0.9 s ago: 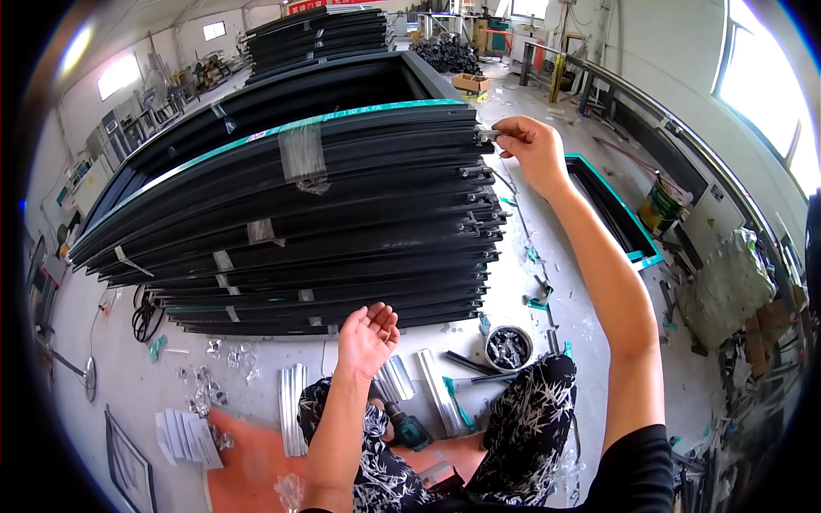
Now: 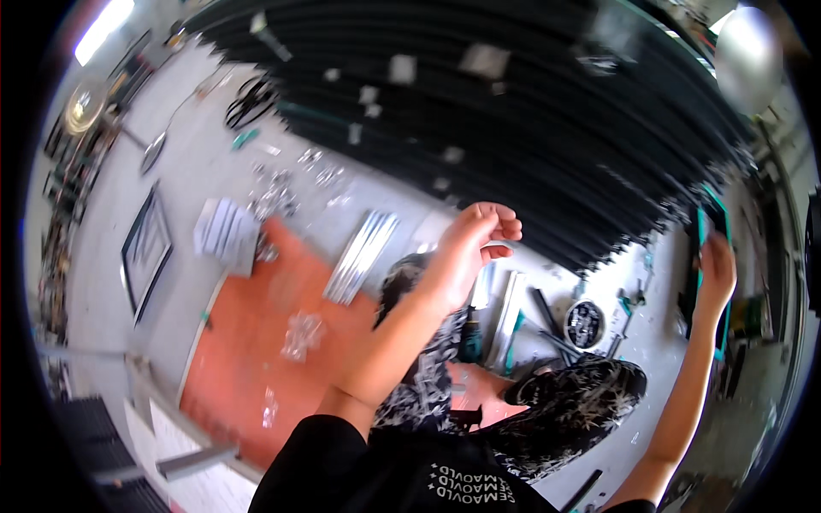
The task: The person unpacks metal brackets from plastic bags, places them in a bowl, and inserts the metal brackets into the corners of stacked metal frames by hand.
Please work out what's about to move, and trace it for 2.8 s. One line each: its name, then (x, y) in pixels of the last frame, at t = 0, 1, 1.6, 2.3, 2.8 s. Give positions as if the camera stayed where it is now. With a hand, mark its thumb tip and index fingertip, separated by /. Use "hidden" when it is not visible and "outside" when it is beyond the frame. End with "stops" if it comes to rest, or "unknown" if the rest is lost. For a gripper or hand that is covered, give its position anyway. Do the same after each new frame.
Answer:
bundle of silver metal strips: (505, 321) (505, 321) (514, 323) (520, 352) (532, 280)
left hand: (485, 219)/(502, 217) (384, 261)/(389, 249) (404, 256)/(406, 249) (406, 261)/(408, 253) (455, 288)/(456, 272)
right hand: (705, 248)/(708, 237) (491, 343)/(510, 343) (497, 343)/(506, 344) (517, 364)/(515, 354) (535, 308)/(540, 300)

